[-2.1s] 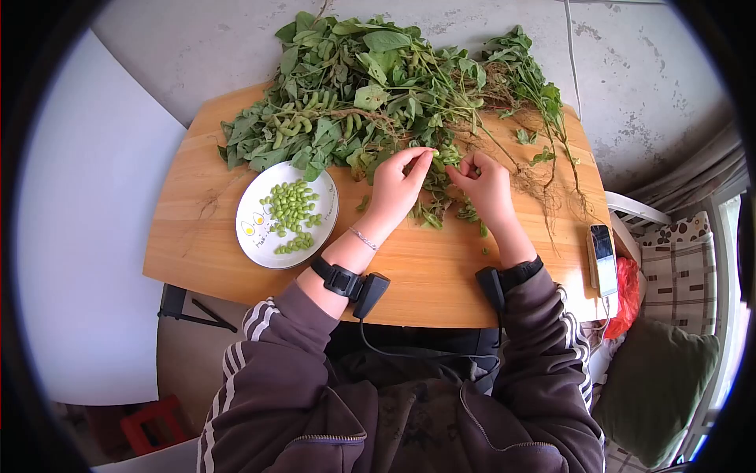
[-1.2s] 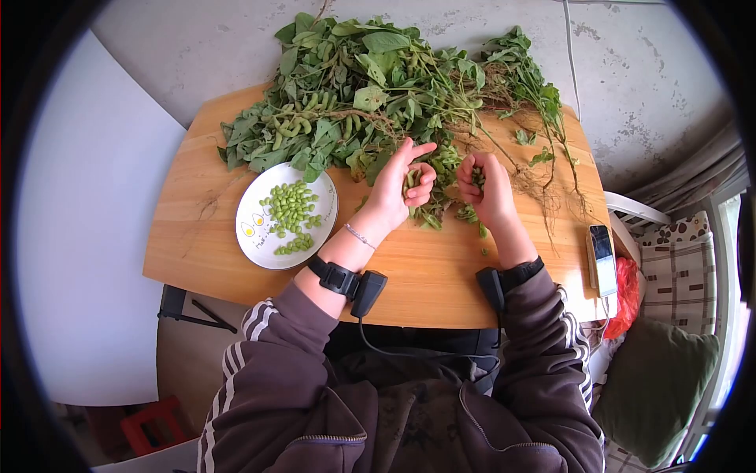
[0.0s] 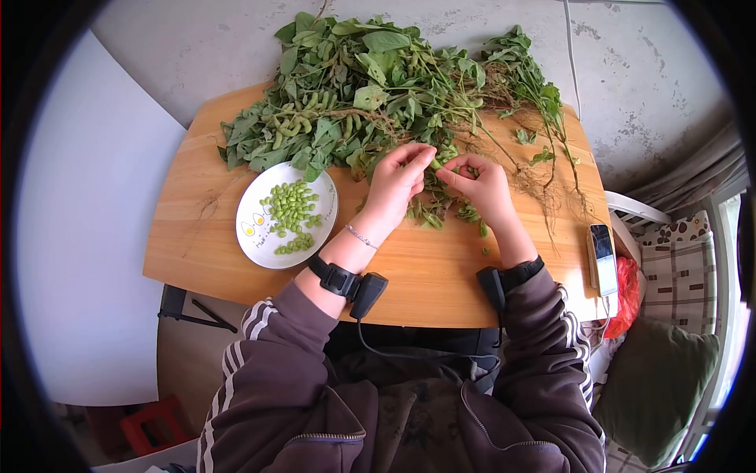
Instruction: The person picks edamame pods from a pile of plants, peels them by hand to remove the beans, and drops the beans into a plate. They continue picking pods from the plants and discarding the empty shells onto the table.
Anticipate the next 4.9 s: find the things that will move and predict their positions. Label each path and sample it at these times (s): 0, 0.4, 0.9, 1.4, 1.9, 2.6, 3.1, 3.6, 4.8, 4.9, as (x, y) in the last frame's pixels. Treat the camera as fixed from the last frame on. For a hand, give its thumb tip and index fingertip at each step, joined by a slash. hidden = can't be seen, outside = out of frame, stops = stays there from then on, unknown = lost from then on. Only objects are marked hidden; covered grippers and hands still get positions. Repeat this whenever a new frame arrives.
green edamame pod: (435, 164) (452, 157) (445, 159) (446, 157) (449, 156) (445, 159) (443, 161) (458, 181) (449, 189) (450, 189)
left hand: (424, 149)/(432, 154) (441, 162)/(444, 152) (437, 161)/(437, 152) (436, 160)/(439, 154) (430, 158)/(436, 146) (437, 160)/(438, 156) (436, 162)/(438, 160) (443, 171)/(449, 167) (439, 184)/(430, 183) (440, 187)/(432, 186)
right hand: (442, 171)/(448, 170) (462, 148)/(458, 171) (454, 160)/(451, 166) (456, 158)/(454, 162) (457, 156)/(455, 163) (452, 159)/(454, 164) (450, 163)/(449, 166) (461, 169)/(454, 184) (443, 175)/(444, 190) (445, 176)/(447, 193)

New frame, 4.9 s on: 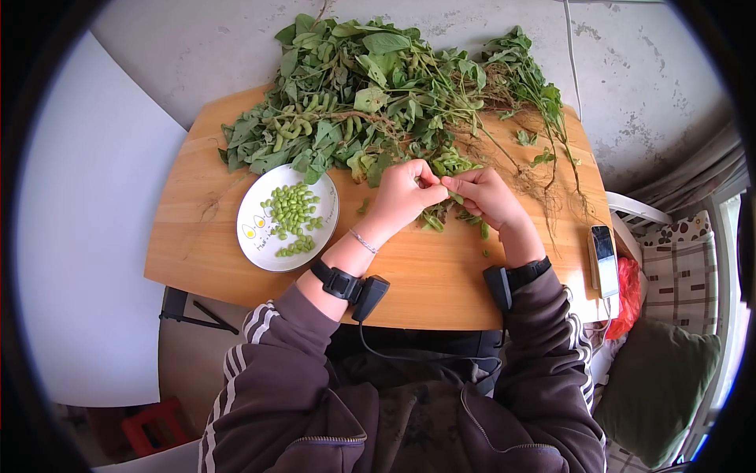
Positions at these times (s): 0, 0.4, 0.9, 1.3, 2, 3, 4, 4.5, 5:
green edamame pod: (450, 192) (444, 167) (445, 161) (445, 160) (443, 168) (448, 170) (444, 169) (446, 170) (447, 164)
left hand: (441, 190)/(432, 188) (435, 172)/(433, 165) (438, 163)/(436, 156) (434, 164)/(439, 161) (434, 167)/(433, 164) (448, 179)/(441, 171) (440, 178)/(437, 172) (435, 173)/(438, 168) (448, 175)/(445, 166)
right hand: (445, 179)/(447, 196) (453, 165)/(446, 180) (453, 166)/(447, 163) (450, 168)/(447, 163) (447, 168)/(448, 164) (452, 166)/(450, 170) (451, 169)/(450, 173) (457, 165)/(452, 171) (457, 161)/(455, 168)

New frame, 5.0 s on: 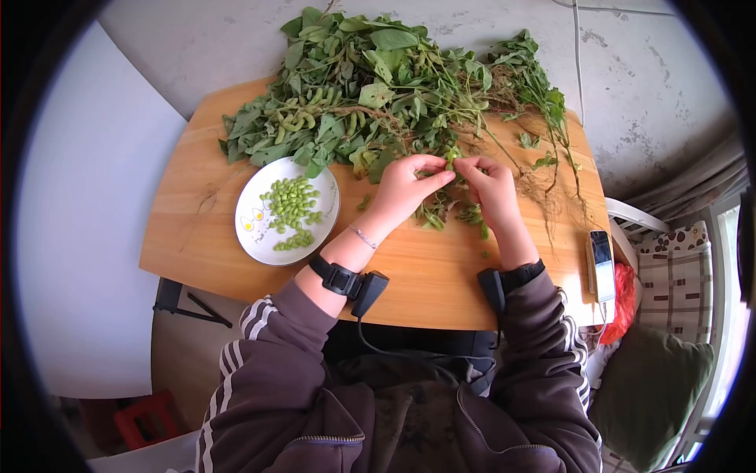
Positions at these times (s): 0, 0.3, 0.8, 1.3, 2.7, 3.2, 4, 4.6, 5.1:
handful of shelled green beans: hidden hidden hidden (490, 181) hidden (475, 179) hidden hidden hidden
left hand: (451, 174)/(448, 165) (446, 167)/(447, 163) (445, 166)/(447, 160) (447, 170)/(446, 163) (452, 180)/(449, 160) (444, 169)/(441, 151) (447, 171)/(445, 166) (444, 169)/(439, 160) (440, 166)/(439, 158)
right hand: (460, 161)/(457, 167) (458, 164)/(462, 149) (456, 162)/(455, 158) (489, 153)/(484, 168) (466, 164)/(465, 168) (470, 152)/(461, 167) (457, 163)/(455, 167) (456, 165)/(457, 163) (450, 170)/(453, 171)

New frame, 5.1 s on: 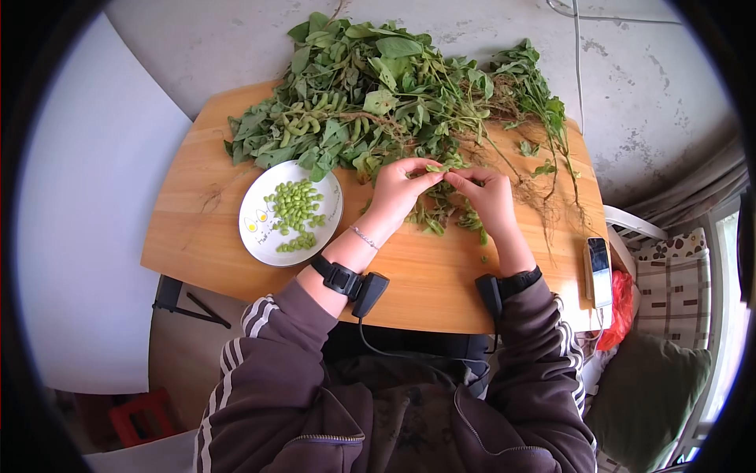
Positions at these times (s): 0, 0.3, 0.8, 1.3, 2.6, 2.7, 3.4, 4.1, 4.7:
green edamame pod: hidden hidden hidden (443, 179) (447, 165) stops
left hand: (441, 173)/(440, 164) (440, 170)/(440, 163) (428, 163)/(436, 152) (420, 148)/(447, 159) (441, 169)/(443, 161) stops
right hand: (451, 177)/(454, 177) (457, 170)/(455, 172) (490, 156)/(482, 165) (448, 173)/(439, 183) (455, 173)/(455, 172) (456, 173)/(457, 170) (453, 180)/(456, 174) stops

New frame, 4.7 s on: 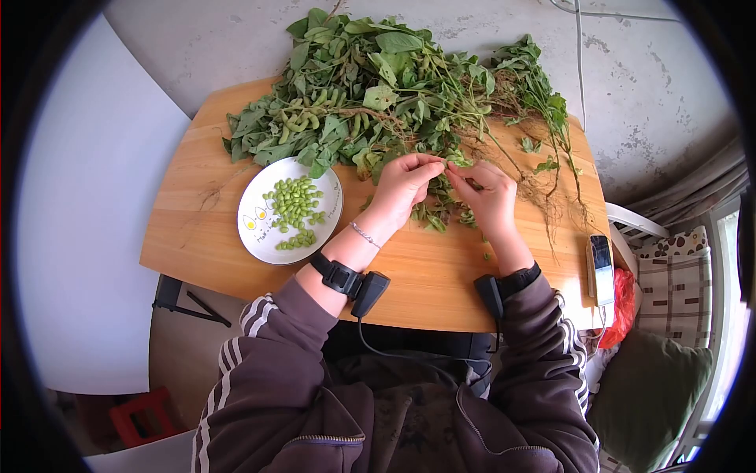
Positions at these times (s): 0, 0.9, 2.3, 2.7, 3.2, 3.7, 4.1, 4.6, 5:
left hand: (439, 165)/(440, 167) (436, 170)/(437, 166) (446, 172)/(449, 159) (445, 172)/(445, 163) (430, 153)/(429, 152) (452, 175)/(452, 164) (431, 175)/(444, 152) (437, 161)/(448, 148) (444, 164)/(454, 147)
right hand: (451, 176)/(456, 170) (449, 180)/(454, 175) (458, 169)/(459, 168) (456, 174)/(459, 168) (462, 166)/(460, 162) (457, 163)/(451, 177) (483, 157)/(478, 171) (457, 164)/(447, 174) (445, 181)/(449, 179)

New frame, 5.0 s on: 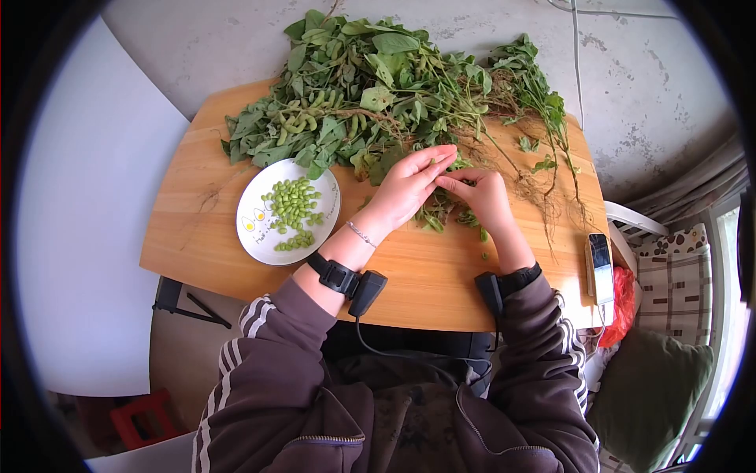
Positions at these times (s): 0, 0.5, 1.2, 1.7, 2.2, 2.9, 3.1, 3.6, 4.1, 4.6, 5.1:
green edamame pod: (437, 173) (444, 161) (449, 159) (446, 163) (441, 172) (442, 175) (443, 168) (443, 164) (442, 169) (449, 162) (450, 163)
left hand: (441, 164)/(450, 147) (421, 153)/(431, 141) (440, 163)/(440, 155) (440, 173)/(440, 163) (441, 180)/(434, 177) (439, 179)/(429, 185) (441, 172)/(438, 170) (436, 167)/(433, 164) (433, 165)/(436, 165) (434, 166)/(437, 168) (440, 167)/(440, 163)
right hand: (442, 180)/(446, 179) (452, 171)/(457, 170) (455, 163)/(458, 173) (454, 163)/(455, 177) (448, 170)/(449, 177) (444, 177)/(444, 179) (448, 168)/(453, 173) (448, 173)/(455, 162) (449, 172)/(449, 167) (457, 165)/(453, 162) (462, 161)/(454, 161)

